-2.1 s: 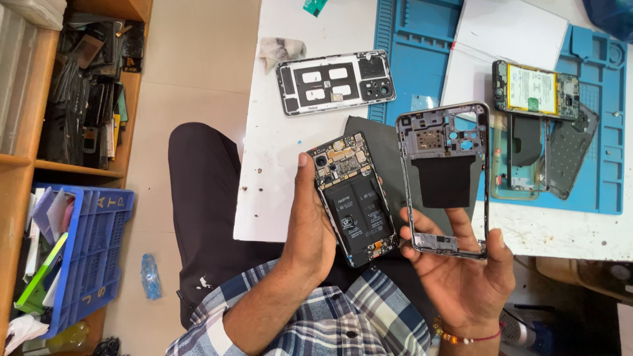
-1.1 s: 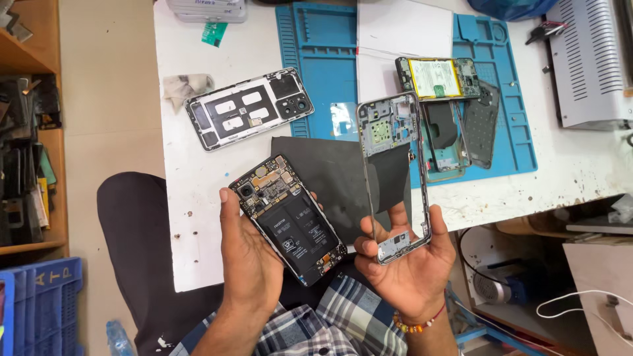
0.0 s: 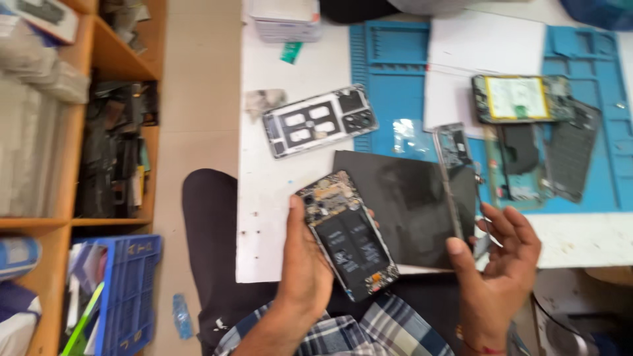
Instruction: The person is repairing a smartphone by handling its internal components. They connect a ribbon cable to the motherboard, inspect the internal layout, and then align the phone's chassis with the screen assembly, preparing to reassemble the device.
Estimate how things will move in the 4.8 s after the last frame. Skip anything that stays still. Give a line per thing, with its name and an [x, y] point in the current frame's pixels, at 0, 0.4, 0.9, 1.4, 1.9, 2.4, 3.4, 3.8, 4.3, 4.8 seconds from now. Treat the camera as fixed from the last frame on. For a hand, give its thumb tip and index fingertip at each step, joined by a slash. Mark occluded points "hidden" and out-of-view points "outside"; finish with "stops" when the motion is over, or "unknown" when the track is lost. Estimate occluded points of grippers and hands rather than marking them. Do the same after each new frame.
phone screen assembly with battery and motherboard: [347, 235] [351, 241] [348, 237] [351, 237] [346, 239] [357, 238] [340, 238] [344, 235] [345, 234] [360, 210]
silver phone midframe with black film: [461, 193] [435, 186] [432, 198] [426, 199] [426, 199] [426, 199] [417, 200] [405, 202] [389, 211] [475, 203]
left hand: [290, 198]/[347, 194] [299, 202]/[356, 199] [298, 200]/[354, 203] [301, 200]/[356, 199] [293, 205]/[351, 198] [300, 206]/[356, 198] [288, 205]/[345, 201] [288, 203]/[342, 195] [298, 204]/[340, 192] [375, 208]/[332, 159]
right hand: [448, 239]/[507, 208] [421, 228]/[479, 200] [422, 241]/[472, 207] [492, 267]/[509, 238] [525, 289]/[533, 250] [533, 300]/[539, 252] [406, 243]/[460, 199] [399, 256]/[457, 216] [393, 264]/[428, 220] [499, 264]/[486, 223]

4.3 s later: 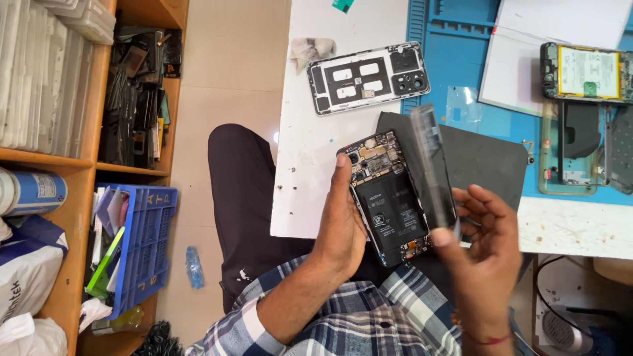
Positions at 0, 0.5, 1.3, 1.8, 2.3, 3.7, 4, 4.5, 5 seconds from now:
phone screen assembly with battery and motherboard: [386, 199] [409, 174] [421, 231] stops
silver phone midframe with black film: [437, 178] [531, 176] [300, 191] [303, 191] [304, 201] [440, 198] [453, 199] [474, 165] [478, 205]
left hand: [344, 162]/[382, 156] [436, 169]/[380, 119] [310, 207]/[282, 144] [305, 203]/[291, 146] [302, 217]/[315, 140] [417, 211]/[427, 158] [420, 204]/[427, 160] [422, 192]/[421, 143] [463, 186]/[470, 172]
right hand: [435, 232]/[475, 191] [551, 240]/[534, 200] [334, 249]/[338, 188] [364, 92]/[366, 85] [357, 98]/[365, 94] [478, 198]/[478, 187] [461, 207]/[467, 199] [521, 226]/[565, 221] [537, 212]/[529, 199]

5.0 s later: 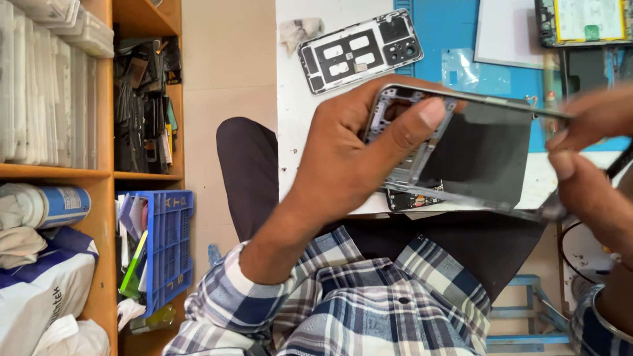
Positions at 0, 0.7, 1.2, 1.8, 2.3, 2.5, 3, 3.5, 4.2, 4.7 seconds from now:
silver phone midframe with black film: [470, 150] [459, 114] [479, 127] [459, 109] [464, 109] [464, 107] [459, 105] [457, 101] [319, 91] [251, 70]
left hand: [433, 110]/[445, 105] [431, 99]/[426, 75] [448, 115]/[455, 90] [383, 110]/[395, 94] [394, 115]/[405, 93] [395, 114]/[408, 96] [392, 112]/[407, 93] [389, 110]/[405, 89] [250, 106]/[263, 90] [183, 93]/[202, 77]
right hand: [537, 157]/[528, 146] [471, 176]/[510, 147] [461, 179]/[458, 154] [438, 184]/[457, 157] [442, 183]/[492, 157] [437, 180]/[460, 146] [434, 178]/[479, 146] [430, 178]/[442, 158] [325, 191]/[327, 162] [350, 82]/[351, 71]

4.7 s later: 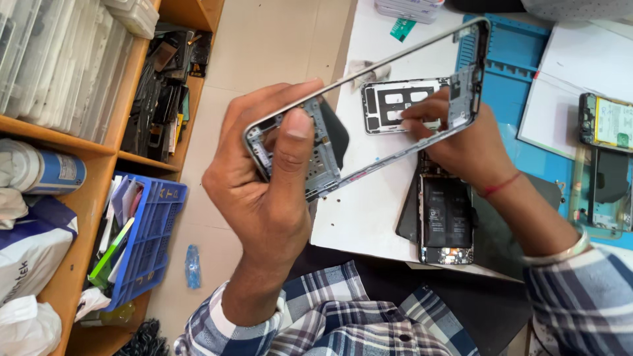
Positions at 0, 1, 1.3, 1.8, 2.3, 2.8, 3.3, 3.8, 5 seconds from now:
phone screen assembly with battery and motherboard: [446, 210] [446, 210] [446, 210] [446, 210] [446, 210] [446, 210] [446, 210] [428, 193] [532, 213]
silver phone midframe with black film: [371, 114] [387, 119] [381, 120] [428, 146] [432, 155] [440, 154] [419, 151] [392, 136] [414, 151]
left hand: [301, 118]/[312, 103] [314, 132]/[328, 107] [312, 135]/[327, 108] [372, 146]/[378, 124] [369, 150]/[377, 131] [371, 152]/[382, 131] [354, 146]/[364, 132] [334, 139]/[340, 128] [360, 138]/[365, 123]
right hand: [405, 128]/[408, 117] [396, 133]/[399, 126] [507, 115]/[507, 115] [440, 187]/[441, 182] [425, 197]/[428, 187] [439, 205]/[451, 186] [480, 215]/[530, 179] [398, 223]/[476, 169] [536, 243]/[506, 209]

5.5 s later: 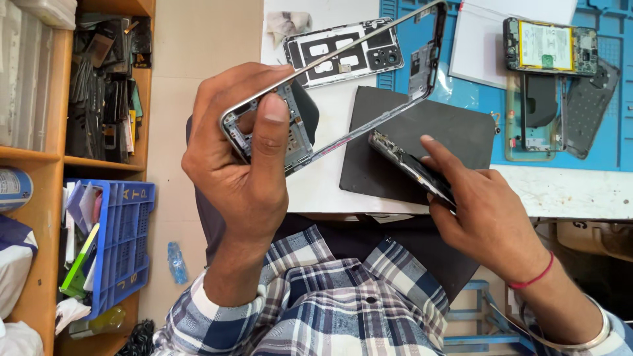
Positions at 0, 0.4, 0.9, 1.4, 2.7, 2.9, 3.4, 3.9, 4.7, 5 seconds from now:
phone screen assembly with battery and motherboard: [417, 173] [425, 173] [469, 177] [470, 125] [456, 147] [465, 152] [450, 195] [484, 234] [498, 229] [492, 222]
silver phone midframe with black film: [336, 91] [339, 90] [348, 100] [441, 101] [450, 95] [458, 103] [442, 174] [463, 231] [465, 223] [461, 210]
left hand: [275, 103]/[284, 89] [276, 102]/[285, 88] [278, 97]/[299, 86] [319, 67]/[395, 73] [408, 148]/[417, 100] [408, 153]/[422, 101] [392, 217]/[407, 157] [406, 246]/[423, 201] [419, 217]/[423, 186] [396, 196]/[407, 177]
right hand: [437, 203]/[429, 138] [429, 192]/[430, 177] [476, 178]/[482, 156] [542, 123]/[540, 88] [497, 150]/[488, 91] [491, 155]/[481, 93] [486, 209]/[532, 135] [532, 253]/[545, 204] [527, 269]/[517, 252] [532, 275]/[532, 270]

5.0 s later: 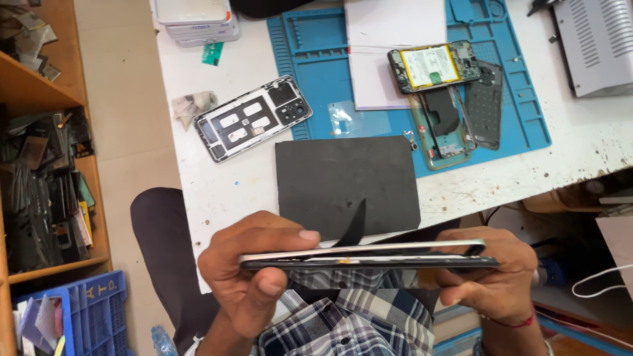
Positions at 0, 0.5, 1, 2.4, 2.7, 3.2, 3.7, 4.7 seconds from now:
phone screen assembly with battery and motherboard: [369, 269] [356, 251] [382, 256] [371, 182] [366, 163] [438, 228] [463, 228] [443, 243]
silver phone midframe with black film: [363, 251] [350, 227] [378, 237] [359, 146] [357, 130] [435, 208] [462, 215] [446, 239]
left hand: [275, 273]/[303, 237] [264, 252]/[289, 213] [283, 265]/[312, 225] [252, 217]/[281, 189] [268, 209]/[287, 179] [332, 290]/[336, 231] [400, 291]/[373, 246] [445, 318]/[461, 257]
right hand: [444, 293]/[455, 281] [439, 283]/[432, 234] [466, 256]/[458, 217] [421, 227]/[394, 231] [379, 206]/[369, 223] [398, 242]/[387, 213] [418, 235]/[415, 212] [397, 235]/[412, 208]

